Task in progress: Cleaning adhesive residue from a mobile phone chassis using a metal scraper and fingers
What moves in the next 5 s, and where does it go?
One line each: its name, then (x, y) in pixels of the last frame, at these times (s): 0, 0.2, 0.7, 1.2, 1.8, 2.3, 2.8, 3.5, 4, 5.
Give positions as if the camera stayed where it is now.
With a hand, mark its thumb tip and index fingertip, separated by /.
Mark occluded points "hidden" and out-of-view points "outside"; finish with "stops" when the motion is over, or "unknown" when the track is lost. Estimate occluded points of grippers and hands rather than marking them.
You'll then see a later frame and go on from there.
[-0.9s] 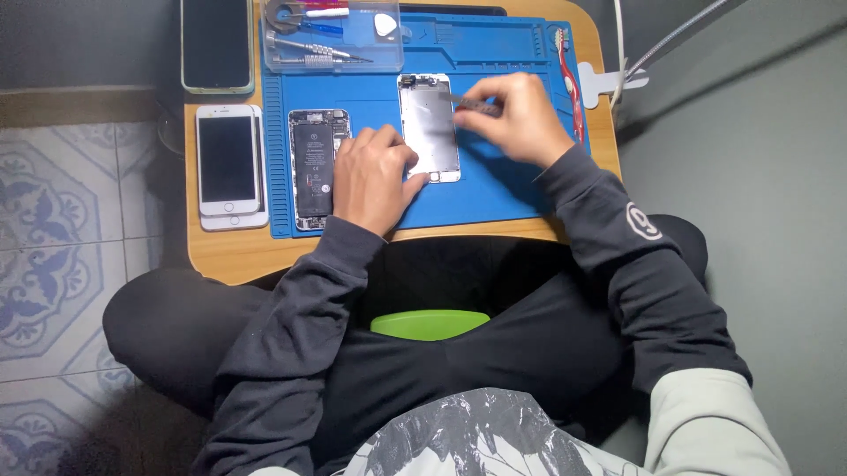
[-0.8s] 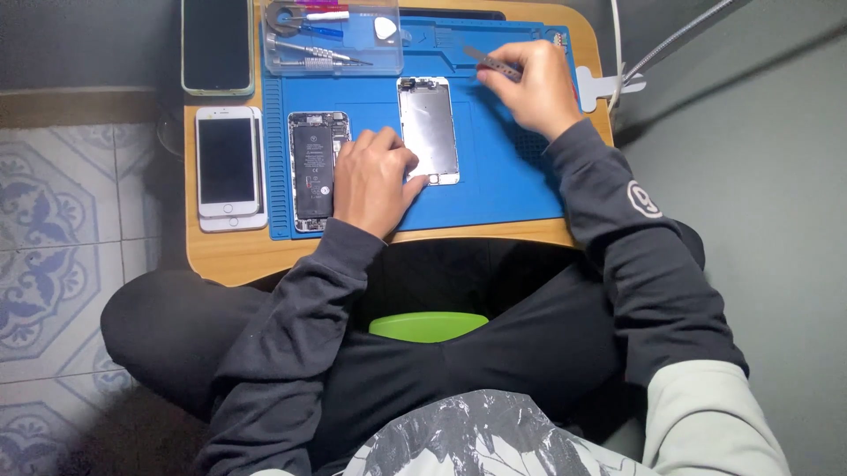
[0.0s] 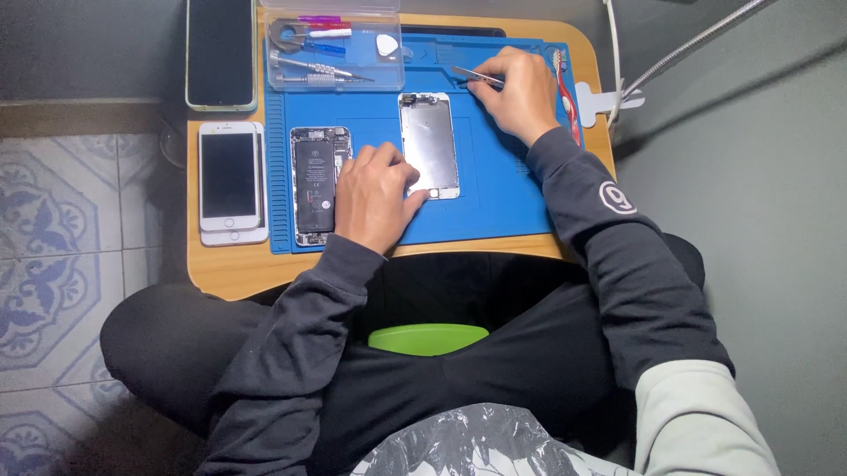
metal tweezers: (480, 77) (481, 77) (455, 51) (330, 55) (414, 57) (578, 103) (562, 110) (540, 118) stops
left hand: (427, 190)/(409, 185) (426, 191)/(409, 185) (425, 191)/(409, 184) (420, 189)/(407, 184) (425, 191)/(408, 186) (428, 189)/(412, 186) (425, 192)/(417, 165) (425, 191)/(420, 162) (426, 192)/(418, 162) (427, 192)/(417, 123)
right hand: (471, 79)/(473, 77) (476, 78)/(474, 74) (438, 44)/(433, 70) (341, 59)/(327, 47) (430, 70)/(418, 63) (565, 92)/(557, 89) (538, 137)/(533, 118) (449, 99)/(441, 97) (441, 89)/(447, 95) (441, 123)/(448, 82)

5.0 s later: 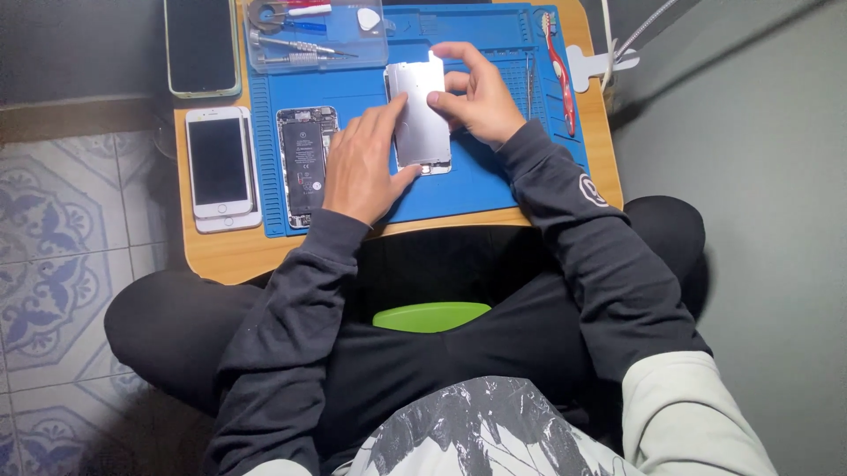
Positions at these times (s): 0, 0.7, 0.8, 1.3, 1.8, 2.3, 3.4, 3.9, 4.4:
silver metal shield plate: (421, 111) (440, 94) (448, 99) (424, 118) (418, 124) (418, 124) (417, 121) (436, 117) (455, 128)
white phone screen assembly: (418, 122) (418, 122) (418, 122) (418, 122) (418, 122) (418, 122) (412, 118) (432, 116) (453, 127)
left hand: (419, 168)/(402, 97) (415, 173)/(397, 87) (415, 170)/(406, 114) (418, 176)/(401, 122) (419, 172)/(400, 132) (419, 173)/(401, 135) (418, 171)/(405, 141) (443, 194)/(434, 144) (346, 135)/(302, 108)
right hand: (428, 96)/(433, 53) (455, 75)/(463, 34) (461, 79)/(467, 40) (433, 99)/(437, 65) (423, 99)/(428, 68) (429, 108)/(440, 85) (438, 122)/(442, 99) (428, 128)/(466, 110) (436, 142)/(485, 111)

